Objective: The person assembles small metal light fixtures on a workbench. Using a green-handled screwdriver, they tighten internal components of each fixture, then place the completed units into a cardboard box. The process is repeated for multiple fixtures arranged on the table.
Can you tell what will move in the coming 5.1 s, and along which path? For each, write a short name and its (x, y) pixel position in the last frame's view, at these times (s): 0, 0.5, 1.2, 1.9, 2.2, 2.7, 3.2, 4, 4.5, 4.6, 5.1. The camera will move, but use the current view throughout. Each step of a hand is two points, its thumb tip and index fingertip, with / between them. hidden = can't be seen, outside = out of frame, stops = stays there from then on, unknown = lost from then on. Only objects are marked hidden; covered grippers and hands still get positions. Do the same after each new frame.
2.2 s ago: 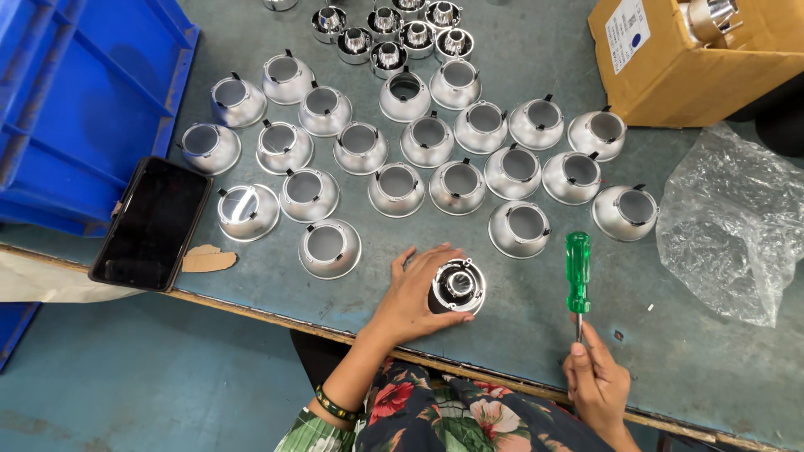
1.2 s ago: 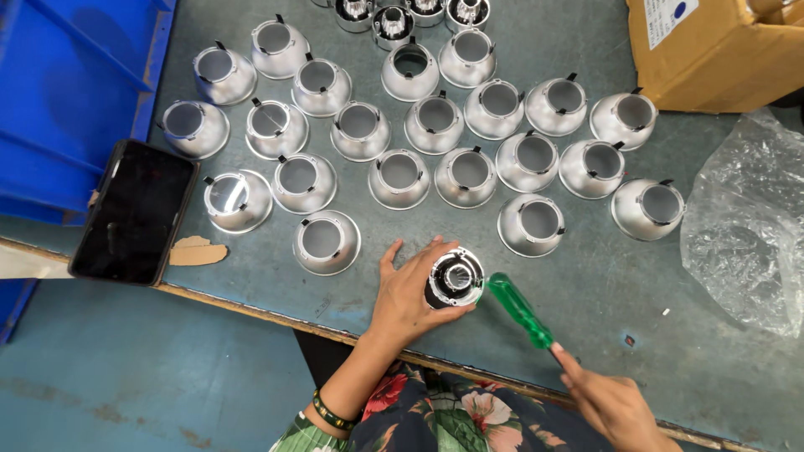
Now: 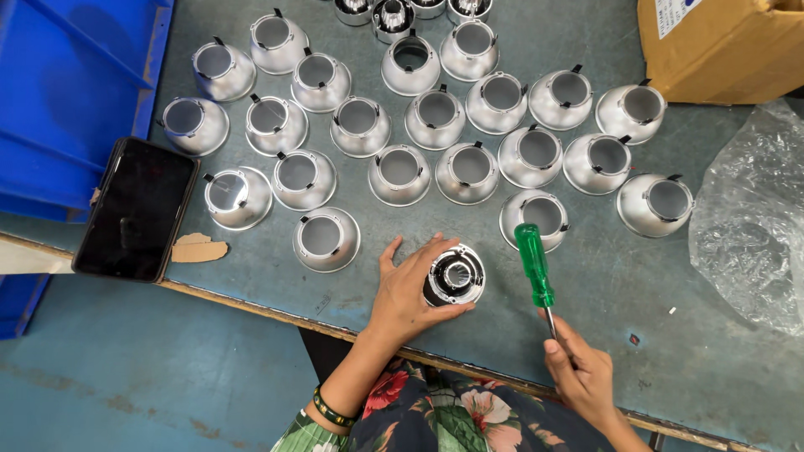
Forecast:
green-handled screwdriver: (544, 296) (548, 294) (498, 268) (416, 213) (416, 213) (416, 213) (416, 213) (466, 234) (503, 305) (515, 305) (506, 303)
assembled silver light fixture: (455, 277) (454, 278) (452, 282) (479, 258) (475, 247) (478, 270) (455, 291) (439, 290) stops
left hand: (471, 310)/(453, 242) (471, 311)/(453, 243) (439, 285)/(441, 247) (449, 264)/(454, 225) (422, 242)/(453, 218) (420, 255)/(456, 237) (436, 301)/(447, 278) (464, 323)/(434, 256) (470, 317)/(427, 254) stops
right hand: (551, 344)/(549, 313) (552, 341)/(547, 310) (522, 312)/(521, 275) (547, 216)/(495, 220) (550, 213)/(494, 211) (537, 249)/(505, 228) (472, 309)/(461, 233) (498, 276)/(497, 245) (542, 348)/(528, 311) stops

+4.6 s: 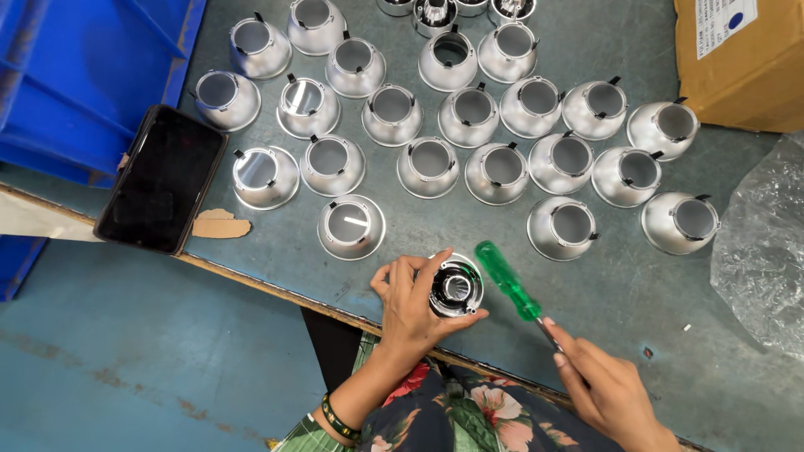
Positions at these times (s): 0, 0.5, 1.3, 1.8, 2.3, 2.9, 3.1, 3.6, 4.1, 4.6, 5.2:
green-handled screwdriver: (530, 310) (518, 308) (523, 290) (485, 231) (547, 304) (585, 367) (552, 342) (539, 283) (566, 293) stops
assembled silver light fixture: (455, 286) (454, 287) (453, 287) (463, 285) (466, 286) (464, 286) (464, 285) (458, 290) (484, 327) (463, 298) (450, 305)
left hand: (483, 318)/(446, 251) (483, 317)/(445, 252) (466, 325)/(443, 244) (467, 318)/(450, 256) (478, 323)/(466, 251) (475, 324)/(465, 255) (473, 325)/(464, 254) (470, 323)/(458, 254) (476, 300)/(477, 274) (410, 268)/(448, 267) (405, 265)/(440, 270)
right hand: (556, 357)/(548, 321) (550, 359)/(539, 322) (518, 342)/(514, 309) (488, 274)/(475, 251) (566, 343)/(559, 312) (580, 389)/(581, 362) (567, 380)/(565, 350) (560, 324)/(559, 299) (471, 364)/(493, 287) (450, 340)/(486, 274) (446, 341)/(476, 284)

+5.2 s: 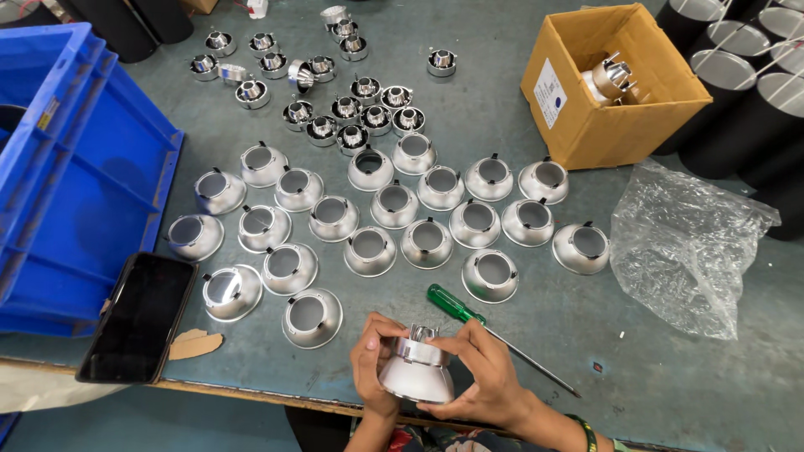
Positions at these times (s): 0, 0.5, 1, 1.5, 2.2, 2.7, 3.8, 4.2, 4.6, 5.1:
green-handled screwdriver: (480, 323) (480, 323) (480, 323) (480, 323) (480, 323) (480, 323) (557, 295) (545, 290) (521, 293) (518, 290)
assembled silver light fixture: (417, 368) (421, 360) (462, 355) (509, 307) (687, 55) (635, 89) (627, 86) stops
silver reflector cone: (426, 244) (426, 244) (426, 244) (426, 244) (426, 244) (426, 244) (428, 240) (440, 322) (429, 340) (427, 331)
left hand: (369, 341)/(404, 339) (381, 336)/(409, 331) (380, 341)/(396, 313) (419, 360)/(419, 344) (430, 353)/(427, 343) (430, 355)/(427, 344) (429, 258)/(435, 201) (424, 340)/(451, 275) (405, 346)/(460, 308) (449, 381)/(431, 299)
right hand: (421, 405)/(432, 341) (468, 361)/(446, 307) (486, 356)/(464, 309) (536, 307)/(526, 272) (674, 40)/(733, 21) (618, 96)/(664, 52) (574, 345)/(561, 342) (566, 347)/(554, 341) (552, 351)/(545, 342) (560, 346)/(556, 335)

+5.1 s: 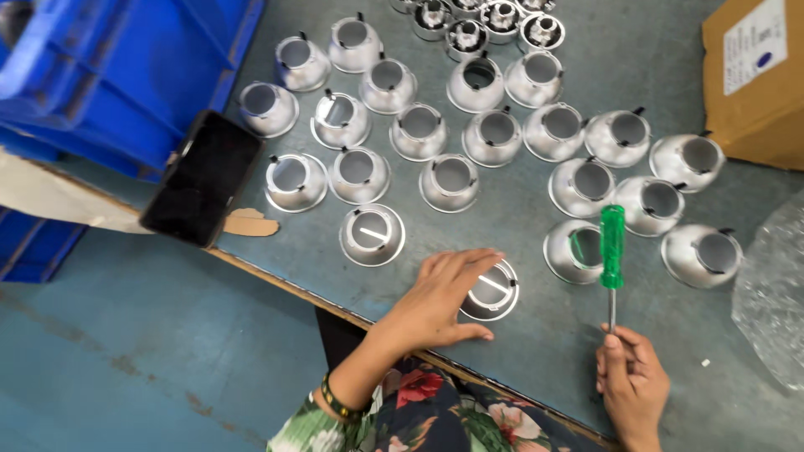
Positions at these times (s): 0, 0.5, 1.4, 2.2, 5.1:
left hand: (490, 341)/(500, 256) (501, 315)/(490, 244) (502, 320)/(496, 245) (496, 319)/(492, 244) (444, 4)/outside

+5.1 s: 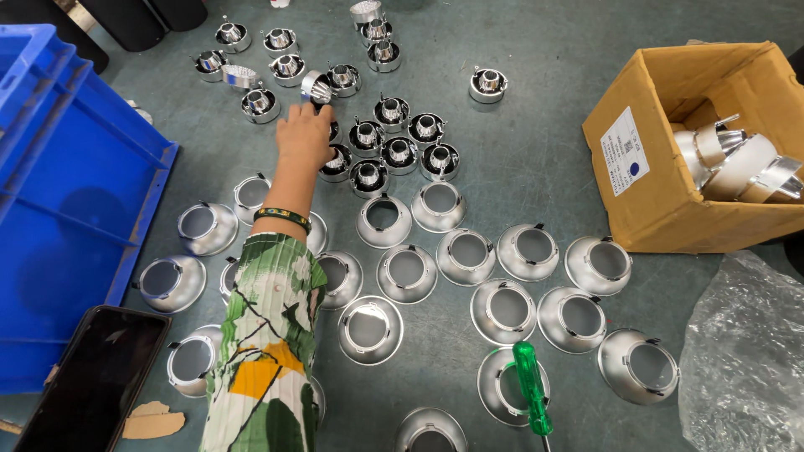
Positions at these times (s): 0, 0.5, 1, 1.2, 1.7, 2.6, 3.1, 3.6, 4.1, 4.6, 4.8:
green-handled screwdriver: hidden hidden hidden (535, 399) (542, 379) (550, 380) (555, 381) (553, 381) (516, 391) (477, 378) (477, 378)
silver reflector cone: (431, 434) (431, 434) (431, 434) (431, 434) (431, 434) (431, 434) (431, 434) (431, 434) outside stops
round chrome insert: (334, 162) (334, 162) (322, 159) (324, 160) (430, 354) (430, 360) (426, 361) (423, 358) (441, 447) stops
round chrome insert: (366, 137) (366, 137) (341, 123) (349, 113) (481, 340) (467, 369) stops
round chrome insert: (327, 129) (333, 125) hidden hidden hidden (429, 327) stops
left hand: (344, 148)/(342, 99) (348, 122)/(379, 112) (329, 106)/(349, 98) (325, 151)/(347, 100) (425, 340)/(468, 321) (409, 382)/(454, 346) (409, 374)/(453, 352) (428, 390)/(427, 318) outside/(451, 408) outside/(453, 408) outside/(456, 407)

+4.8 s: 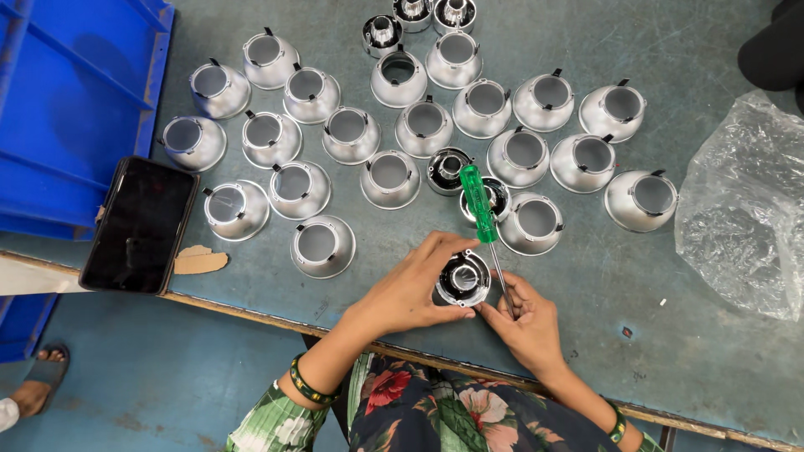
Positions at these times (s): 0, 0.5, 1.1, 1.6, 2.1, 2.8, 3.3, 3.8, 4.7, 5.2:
green-handled screwdriver: (489, 237) (489, 239) (487, 247) (485, 259) (486, 263) (490, 242) (490, 241) (496, 252) (502, 249) (554, 298)
silver reflector cone: (462, 284) (464, 287) (467, 293) (467, 303) (471, 305) (478, 302) (477, 302) (472, 294) (475, 291) (484, 285)
round chrome insert: (464, 279) (464, 282) (467, 288) (465, 298) (468, 298) (475, 297) (473, 296) (469, 287) (472, 285) (484, 280)
left hand: (468, 317)/(476, 240) (483, 332)/(477, 241) (484, 314)/(476, 256) (484, 322)/(474, 263) (486, 323)/(478, 266) (490, 315)/(482, 263) (490, 314)/(482, 263) (487, 317)/(480, 260) (489, 314)/(480, 257) (512, 316)/(476, 241)
right hand: (480, 307)/(489, 272) (482, 310)/(491, 274) (484, 318)/(491, 283) (485, 329)/(491, 291) (489, 332)/(494, 291) (498, 301)/(495, 275) (496, 301)/(493, 274) (492, 331)/(498, 288) (505, 318)/(506, 286) (583, 365)/(583, 323)

